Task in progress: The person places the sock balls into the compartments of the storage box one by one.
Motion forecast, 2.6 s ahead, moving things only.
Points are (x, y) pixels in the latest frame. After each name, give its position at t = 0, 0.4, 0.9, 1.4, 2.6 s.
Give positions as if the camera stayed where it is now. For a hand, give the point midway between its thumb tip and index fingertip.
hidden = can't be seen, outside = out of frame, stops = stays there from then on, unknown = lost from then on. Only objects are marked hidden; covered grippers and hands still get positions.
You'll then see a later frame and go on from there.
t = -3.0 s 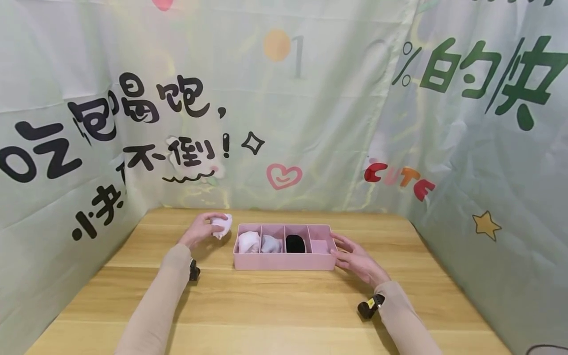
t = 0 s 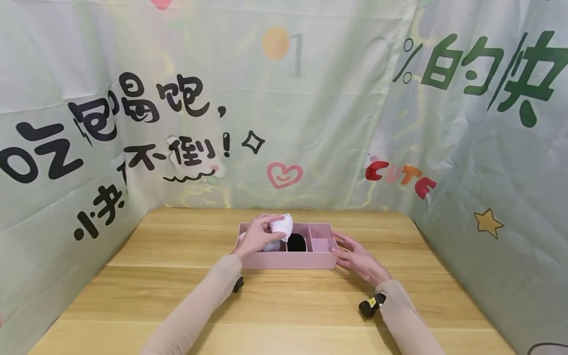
white sock ball: (281, 227) (291, 228) (303, 230) (308, 230) (323, 244)
left hand: (290, 227) (298, 229) (310, 229) stops

